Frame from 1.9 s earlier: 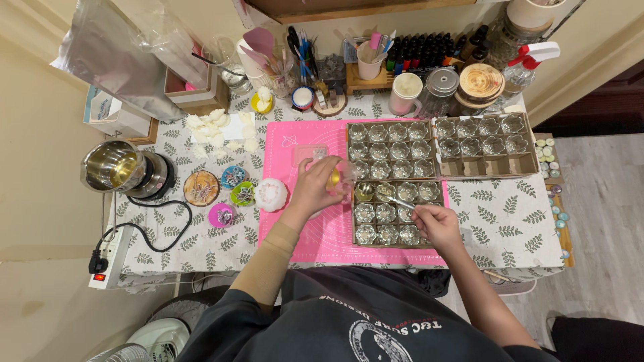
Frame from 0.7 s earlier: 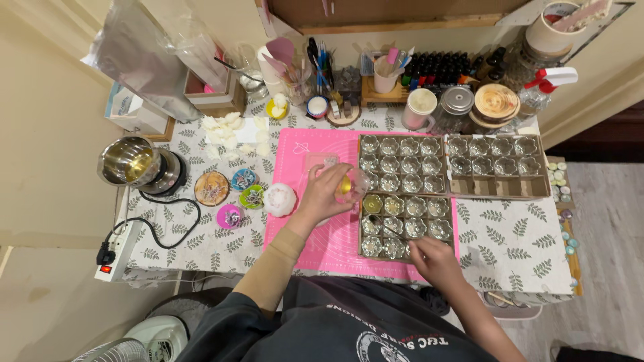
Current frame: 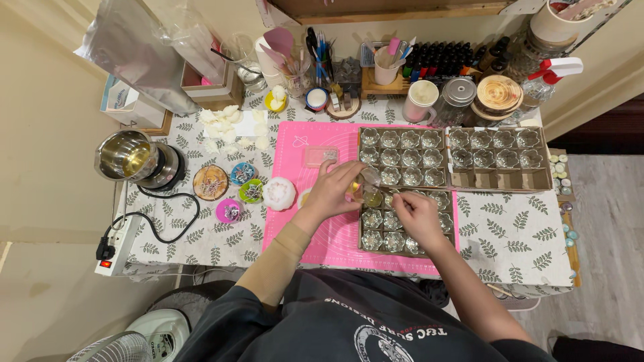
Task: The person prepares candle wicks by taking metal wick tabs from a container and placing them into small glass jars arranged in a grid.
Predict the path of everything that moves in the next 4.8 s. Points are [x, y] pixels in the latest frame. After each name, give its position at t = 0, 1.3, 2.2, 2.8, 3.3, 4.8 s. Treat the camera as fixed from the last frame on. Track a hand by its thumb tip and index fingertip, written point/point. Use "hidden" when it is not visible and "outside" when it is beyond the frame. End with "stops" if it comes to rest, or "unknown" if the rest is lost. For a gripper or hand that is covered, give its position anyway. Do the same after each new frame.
clear plastic cup of yellow wax: [364, 182] [364, 182] [372, 185] [391, 194] [398, 194] [402, 191]
long metal spoon: [383, 191] [425, 224] [415, 234] [417, 214] [414, 203] [457, 238]
left hand: [361, 204]/[363, 165] [360, 204]/[362, 167] [367, 206]/[371, 168] [385, 212]/[395, 174] [393, 216]/[406, 179] [396, 211]/[408, 173]
right hand: [396, 196]/[396, 200] [442, 231]/[437, 242] [429, 250]/[433, 253] [440, 227]/[437, 233] [429, 211]/[424, 219] [465, 253]/[460, 255]

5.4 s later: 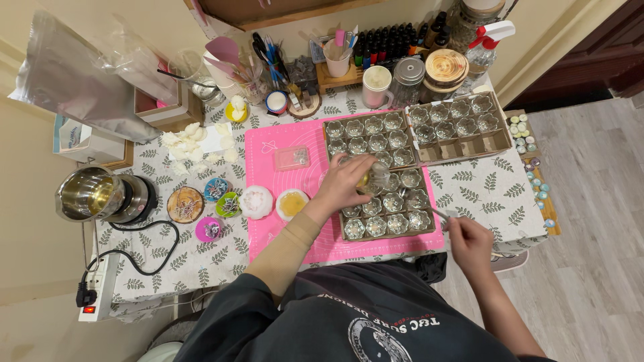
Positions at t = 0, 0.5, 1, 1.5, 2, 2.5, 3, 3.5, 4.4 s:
clear plastic cup of yellow wax: [373, 177] [392, 180] [392, 181] [388, 177] [385, 171] [368, 168] [348, 178] [342, 190] [335, 213]
long metal spoon: [429, 207] [408, 188] [402, 188] [419, 189] [441, 205] [440, 208] [436, 210] [402, 209] [353, 213]
left hand: [369, 198]/[374, 158] [384, 200]/[395, 162] [383, 202]/[396, 164] [384, 198]/[393, 160] [382, 190]/[388, 151] [368, 187]/[365, 148] [349, 199]/[343, 158] [342, 212]/[336, 174] [331, 231]/[331, 196]
right hand: [452, 219]/[448, 226] [426, 198]/[425, 203] [422, 194]/[418, 206] [447, 202]/[443, 213] [470, 221]/[464, 232] [461, 223]/[454, 231] [450, 229]/[452, 230] [431, 228]/[423, 237] [372, 218]/[368, 228]

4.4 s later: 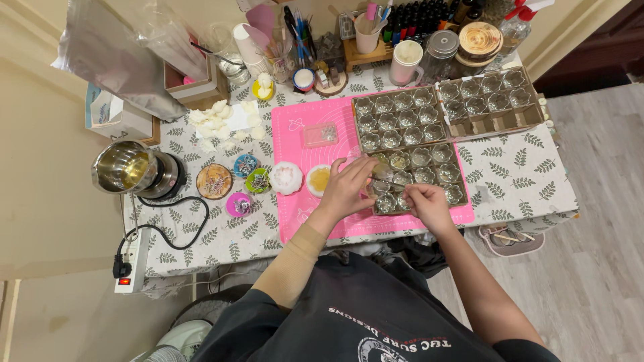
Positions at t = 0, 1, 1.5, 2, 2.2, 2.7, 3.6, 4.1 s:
clear plastic cup of yellow wax: [377, 179] [359, 177] [362, 176] [367, 180] [365, 182] [370, 180] [371, 172] [372, 172]
long metal spoon: [389, 183] [412, 215] [408, 213] [383, 191] [377, 192] [379, 188] [433, 212] [431, 214]
left hand: [372, 198]/[376, 161] [360, 193]/[359, 160] [361, 194]/[362, 160] [365, 198]/[366, 166] [365, 203]/[365, 166] [366, 201]/[367, 162] [370, 191]/[371, 155] [370, 191]/[373, 156]
right hand: [409, 188]/[405, 198] [432, 225]/[427, 232] [423, 229]/[426, 233] [399, 203]/[399, 206] [388, 197]/[390, 199] [398, 193]/[394, 205] [453, 225]/[445, 233] [439, 232]/[442, 231]

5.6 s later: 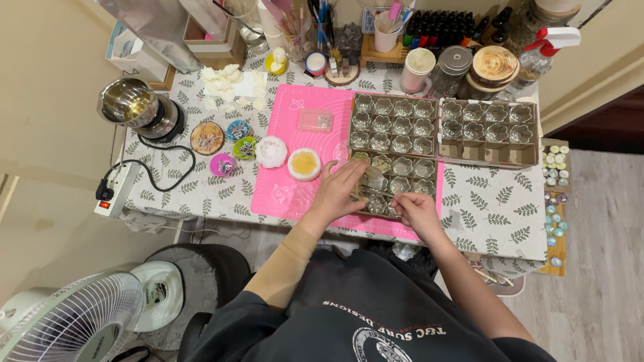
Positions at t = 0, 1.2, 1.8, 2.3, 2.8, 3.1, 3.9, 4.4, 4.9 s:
clear plastic cup of yellow wax: [369, 181] [370, 183] [383, 185] [390, 187] [389, 182] [385, 181] [387, 177] [379, 173] [377, 170]
long metal spoon: [379, 193] [433, 227] [438, 218] [401, 194] [399, 194] [411, 192] [449, 227] [450, 226] [415, 184]
left hand: [363, 202]/[366, 165] [368, 202]/[367, 166] [380, 204]/[380, 168] [384, 204]/[388, 169] [384, 203]/[388, 166] [383, 200]/[385, 164] [384, 197]/[384, 160] [378, 193]/[375, 156] [374, 190]/[370, 151]
right hand: [399, 197]/[395, 207] [449, 240]/[445, 243] [463, 232]/[458, 240] [415, 201]/[413, 205] [417, 199]/[414, 209] [438, 204]/[433, 214] [467, 242]/[460, 249] [464, 244]/[467, 246] [440, 197]/[437, 203]

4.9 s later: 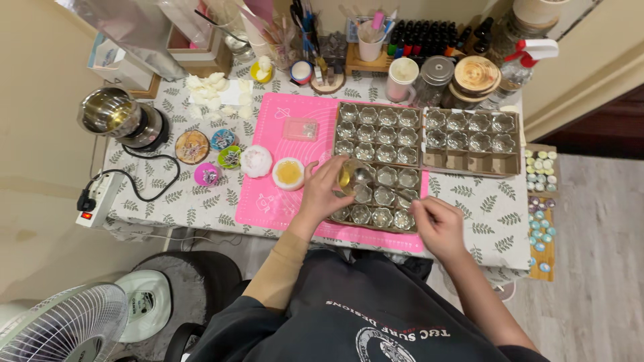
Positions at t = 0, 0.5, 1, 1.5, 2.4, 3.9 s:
clear plastic cup of yellow wax: [354, 176] [349, 171] [344, 164] [327, 157] [325, 158] [358, 155]
long metal spoon: [390, 190] [359, 179] [358, 175] [380, 170] [378, 183] [376, 168]
left hand: [352, 196]/[346, 158] [345, 191]/[344, 154] [343, 185]/[338, 149] [331, 176]/[319, 140] [330, 178]/[317, 141] [356, 176]/[354, 139]
right hand: [415, 203]/[412, 209] [373, 183]/[375, 187] [378, 178]/[375, 189] [406, 178]/[402, 189] [391, 192]/[396, 196] [400, 176]/[396, 188]

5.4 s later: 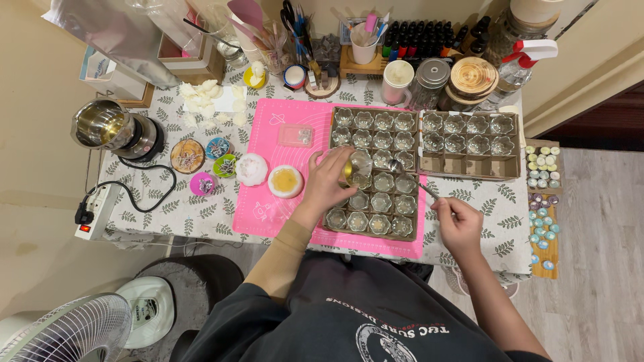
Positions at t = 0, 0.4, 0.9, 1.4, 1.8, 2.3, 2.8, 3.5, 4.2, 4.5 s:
clear plastic cup of yellow wax: [356, 165] [370, 171] [370, 171] [359, 167] [352, 166] [338, 166] [330, 171] [329, 176] [324, 177] [313, 178]
long metal spoon: [419, 184] [390, 182] [379, 178] [393, 177] [426, 190] [425, 195] [427, 192] [342, 183] [347, 184] [355, 186]
left hand: [356, 186]/[353, 149] [365, 190]/[366, 153] [366, 192]/[367, 154] [359, 187]/[354, 149] [355, 186]/[346, 148] [345, 185]/[332, 149] [335, 190]/[323, 153] [332, 196]/[322, 160] [325, 196]/[316, 162] [318, 193]/[305, 162]
right hand: [442, 201]/[435, 205] [404, 190]/[402, 198] [394, 183]/[390, 193] [420, 187]/[415, 197] [450, 204]/[443, 212] [441, 211]/[438, 213] [445, 209]/[442, 213] [353, 188]/[354, 189] [365, 186]/[363, 196] [382, 190]/[379, 201]

